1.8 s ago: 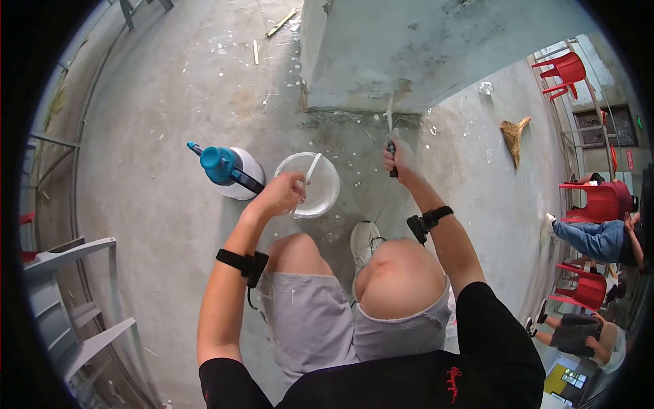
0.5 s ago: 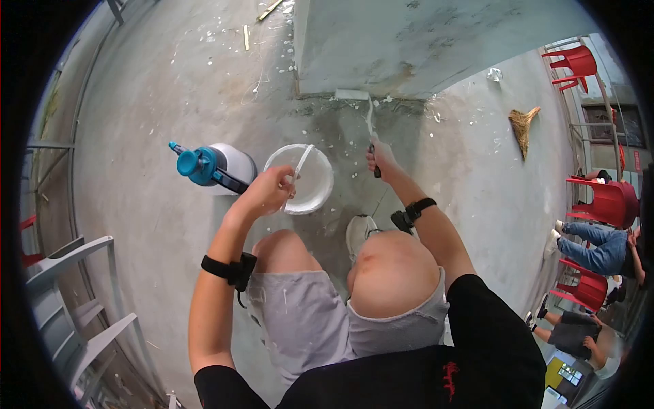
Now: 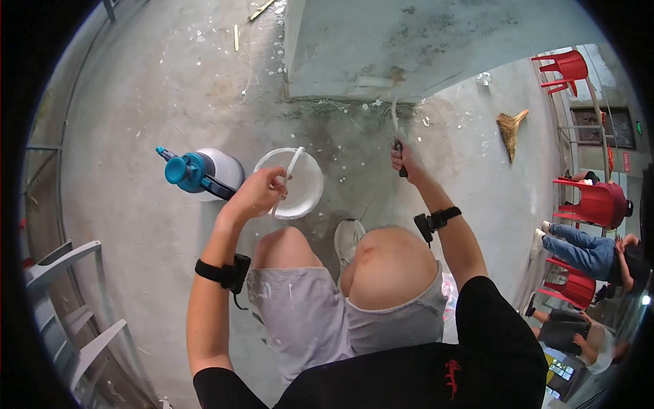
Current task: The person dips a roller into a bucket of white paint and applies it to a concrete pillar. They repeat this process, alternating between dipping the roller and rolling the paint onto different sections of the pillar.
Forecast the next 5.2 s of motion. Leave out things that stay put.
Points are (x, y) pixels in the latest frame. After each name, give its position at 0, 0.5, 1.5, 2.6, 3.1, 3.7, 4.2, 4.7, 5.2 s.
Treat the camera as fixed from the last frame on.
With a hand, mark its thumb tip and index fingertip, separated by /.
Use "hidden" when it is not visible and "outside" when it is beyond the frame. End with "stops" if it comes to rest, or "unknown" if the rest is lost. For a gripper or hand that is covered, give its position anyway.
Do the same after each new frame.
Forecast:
small paint roller with black handle: (395, 121) (376, 122) (363, 121) (387, 126) (437, 108) (405, 122) (400, 124) (415, 128) (431, 120)
right hand: (398, 133)/(394, 148) (380, 130)/(376, 146) (366, 129)/(363, 145) (393, 136)/(386, 152) (444, 124)/(433, 142) (409, 132)/(406, 149) (403, 131)/(401, 145) (419, 135)/(416, 149) (438, 130)/(436, 146)

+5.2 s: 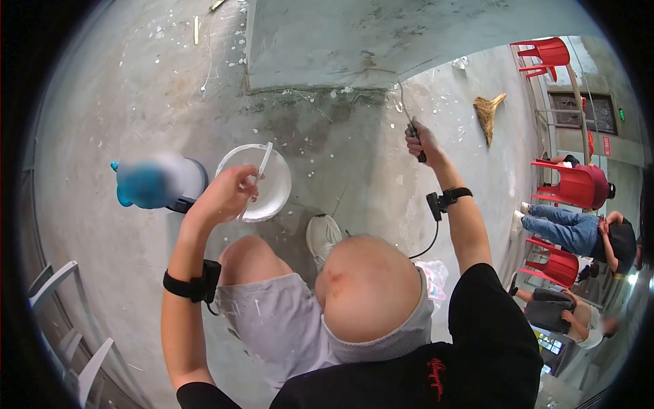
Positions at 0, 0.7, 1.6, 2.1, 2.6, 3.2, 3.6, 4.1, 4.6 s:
small paint roller with black handle: (405, 106) (400, 112) (402, 110) (457, 100) (554, 96) (525, 111) (522, 128) (525, 144) (544, 146)
white paint bucket: (254, 183) (257, 180) (258, 176) (261, 177) (261, 190) (280, 190) (281, 187) (246, 204) (232, 252)
left hand: (248, 192)/(258, 182) (252, 189)/(264, 179) (249, 184)/(263, 172) (249, 190)/(264, 177) (266, 209)/(269, 192) (291, 191)/(269, 198) (308, 185)/(286, 196) (301, 207)/(273, 198) (311, 245)/(273, 234)
right hand: (412, 117)/(411, 134) (402, 120)/(406, 133) (408, 119)/(407, 133) (468, 118)/(460, 135) (557, 110)/(542, 121) (532, 130)/(516, 146) (525, 150)/(515, 159) (525, 160)/(513, 173) (548, 168)/(535, 185)

